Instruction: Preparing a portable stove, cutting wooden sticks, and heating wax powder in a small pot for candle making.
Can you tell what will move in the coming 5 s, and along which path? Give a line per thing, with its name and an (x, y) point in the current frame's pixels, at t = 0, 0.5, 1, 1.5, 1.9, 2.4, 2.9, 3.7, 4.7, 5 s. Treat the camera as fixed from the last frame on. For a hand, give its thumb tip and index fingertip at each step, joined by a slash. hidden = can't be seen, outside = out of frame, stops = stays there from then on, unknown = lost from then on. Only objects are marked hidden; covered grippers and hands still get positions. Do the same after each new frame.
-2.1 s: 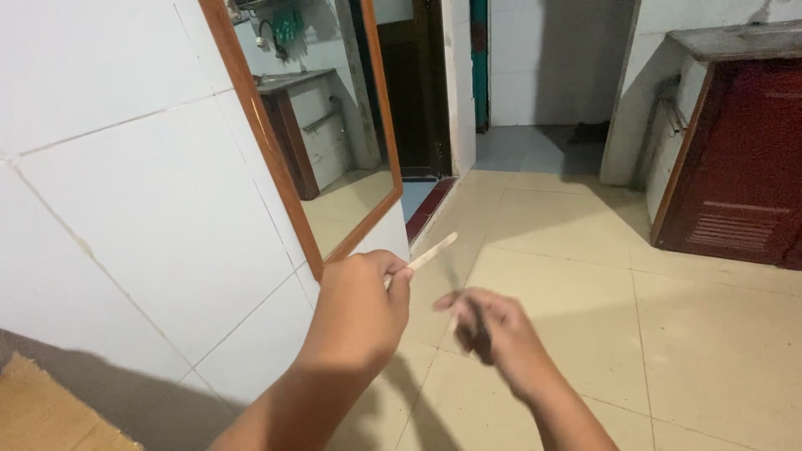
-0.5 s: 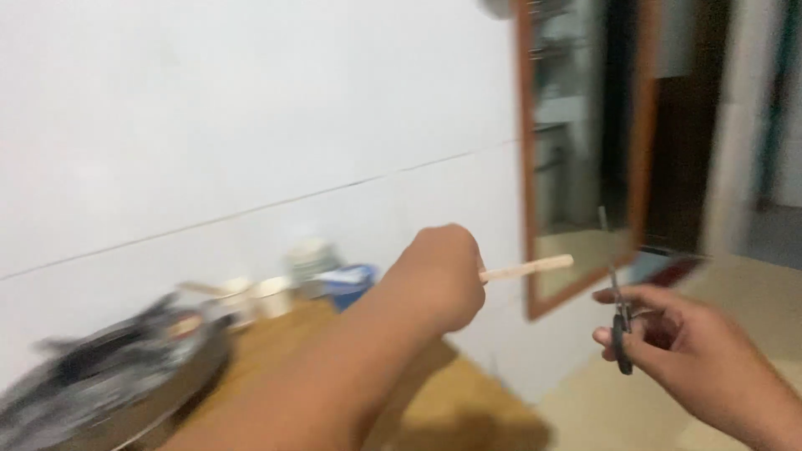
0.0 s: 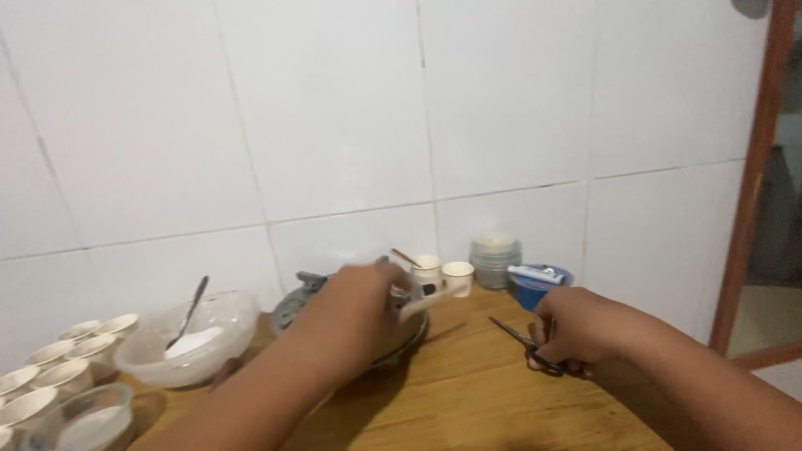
wooden craft stick: (429, 299) (380, 357) (410, 349) (404, 347) (354, 323) (378, 326) (411, 332) hidden (428, 442) (421, 447)
black-handled scissors: (530, 347) (495, 343) (446, 337) stops
left hand: (403, 312)/(403, 296) (344, 374)/(357, 340) (215, 390)/(211, 370) (37, 424)/(30, 415) (22, 420)/(10, 412) (86, 412)/(56, 356) (283, 443)/(280, 381) outside outside outside
right hand: (541, 361)/(555, 363) (414, 342)/(409, 345) (437, 350)/(437, 359) (432, 348)/(431, 356) (386, 328)/(384, 328) (407, 329)/(406, 333) (440, 336)/(445, 344) (444, 444)/(446, 445) (456, 434)/(462, 438) outside

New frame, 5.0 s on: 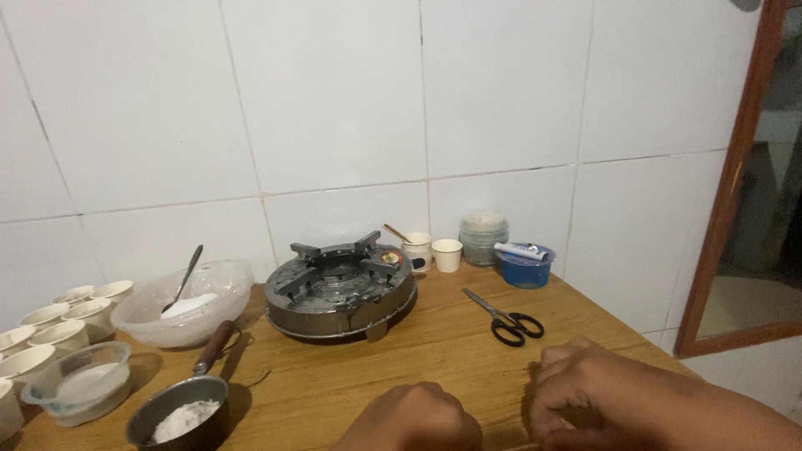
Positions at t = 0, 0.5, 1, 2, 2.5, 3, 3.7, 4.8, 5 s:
wooden craft stick: (444, 424) (434, 432) (418, 384) (422, 375) (422, 390) (416, 405) (417, 360) (441, 404) (441, 373)
left hand: outside outside (366, 395)/(368, 414) (381, 380)/(377, 397) (383, 397)/(372, 417) (398, 445)/(394, 448) (386, 377)/(380, 399) (377, 419)/(390, 427) (402, 385)/(395, 371)
right hand: (528, 439)/(548, 446) (453, 416)/(464, 422) (442, 372)/(448, 378) (451, 360)/(450, 378) (446, 372)/(447, 383) (435, 368)/(435, 387) (439, 338)/(440, 352) (468, 385)/(473, 399) (476, 367)/(481, 376)

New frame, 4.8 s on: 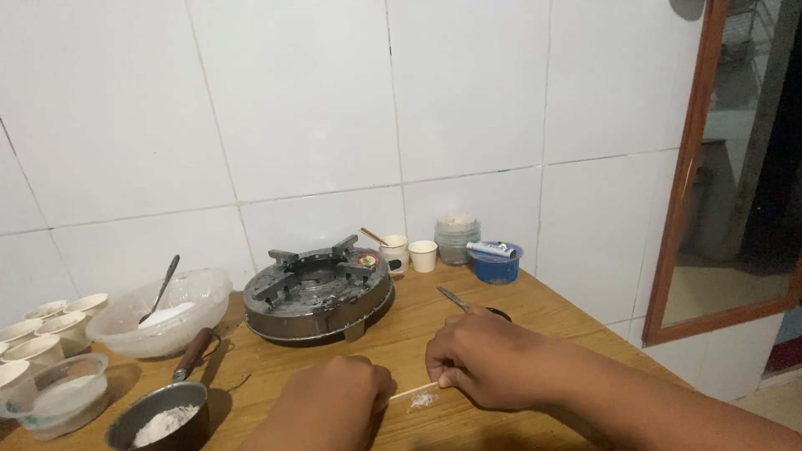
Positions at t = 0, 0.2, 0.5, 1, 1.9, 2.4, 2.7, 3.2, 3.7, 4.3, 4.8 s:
wooden craft stick: (414, 391) (413, 362) (457, 342) (436, 337) stops
left hand: (355, 410)/(368, 417) (379, 377)/(373, 365) (390, 407)/(392, 356) (384, 366)/(387, 353) (411, 401)/(407, 375) (406, 390)/(403, 382) (418, 407)/(411, 379) (414, 385)/(406, 375) (396, 361)/(388, 360) (390, 353)/(378, 362) (384, 345)/(381, 353)
right hand: (442, 374)/(446, 387) (449, 356)/(453, 364) (490, 342)/(495, 358) (485, 295)/(492, 303) (473, 404)/(434, 390) (475, 394)/(434, 387) (471, 401)/(428, 395) (456, 392)/(438, 385) (416, 409)/(413, 387) (411, 386)/(416, 391) (409, 385)/(419, 393)

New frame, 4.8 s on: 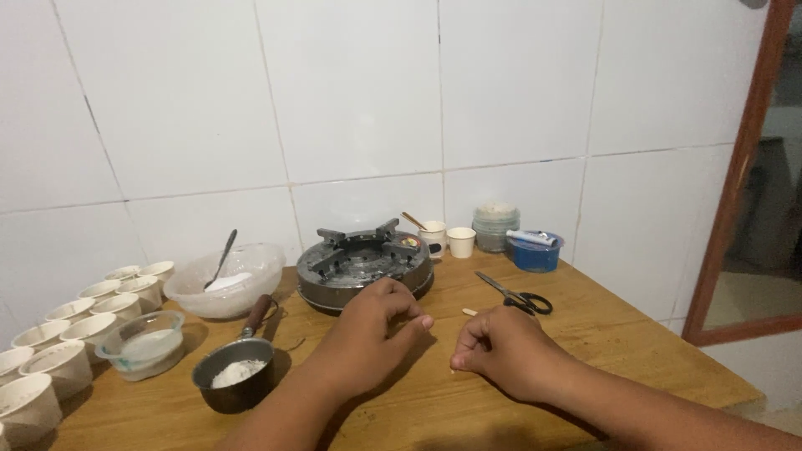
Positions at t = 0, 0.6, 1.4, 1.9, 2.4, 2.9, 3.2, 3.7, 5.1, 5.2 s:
left hand: (429, 320)/(424, 329) (269, 272)/(262, 273) (208, 323)/(213, 332) (203, 340)/(201, 342) (207, 342)/(205, 349) (195, 343)/(204, 348) (195, 341)/(207, 344) (202, 342)/(205, 340) (449, 385)/(437, 297) (456, 383)/(440, 294)
right hand: (449, 361)/(459, 368) (353, 295)/(363, 304) (229, 374)/(230, 367) (228, 364)/(233, 354) (212, 349)/(243, 360) (227, 346)/(231, 347) (235, 349)/(234, 347) (230, 347)/(244, 349) (463, 383)/(484, 336) (460, 383)/(481, 335)

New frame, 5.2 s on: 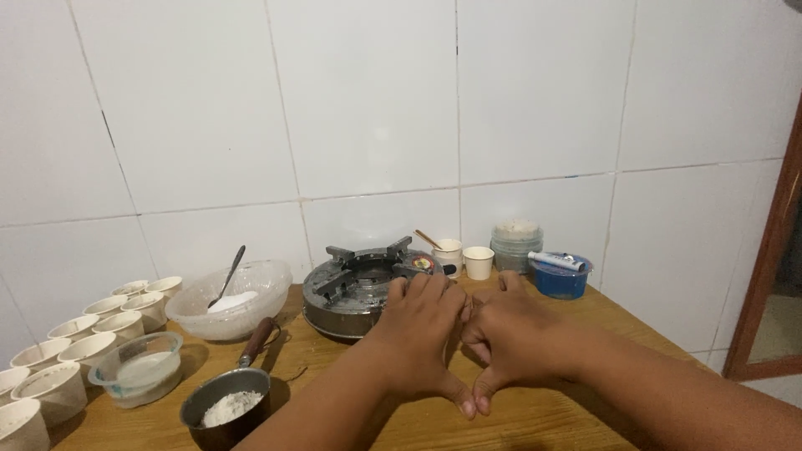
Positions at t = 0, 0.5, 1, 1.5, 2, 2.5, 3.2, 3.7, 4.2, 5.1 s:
left hand: (471, 420)/(455, 318) (473, 413)/(450, 326) (474, 407)/(445, 332) (463, 368)/(440, 295) (269, 367)/(251, 278) (220, 394)/(202, 374) (210, 384)/(203, 380) (212, 378)/(205, 385) (204, 378)/(206, 372) (206, 361)/(211, 354)
right hand: (476, 419)/(501, 366) (459, 401)/(483, 366) (452, 384)/(478, 364) (445, 344)/(476, 336) (272, 362)/(305, 322) (223, 400)/(243, 381) (230, 376)/(240, 373) (223, 390)/(242, 388) (229, 387)/(235, 381) (226, 379)/(231, 373)

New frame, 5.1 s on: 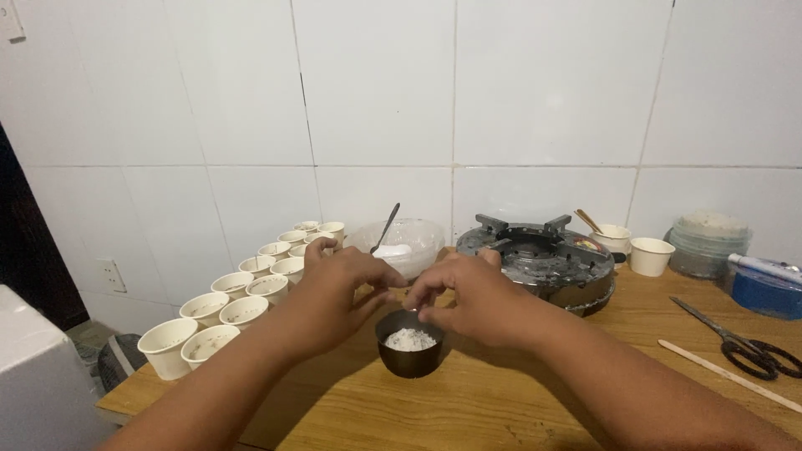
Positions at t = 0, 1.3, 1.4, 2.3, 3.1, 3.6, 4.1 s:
left hand: (398, 300)/(399, 295) (451, 324)/(462, 270) (487, 345)/(502, 261) (597, 339)/(591, 264) (582, 314)/(577, 261) (490, 280)/(485, 242) (398, 298)/(391, 288)
right hand: (413, 320)/(415, 316) (535, 308)/(533, 288) (598, 326)/(590, 301) (632, 402)/(632, 333) (616, 387)/(627, 351) (606, 367)/(633, 341) (415, 329)/(439, 319)

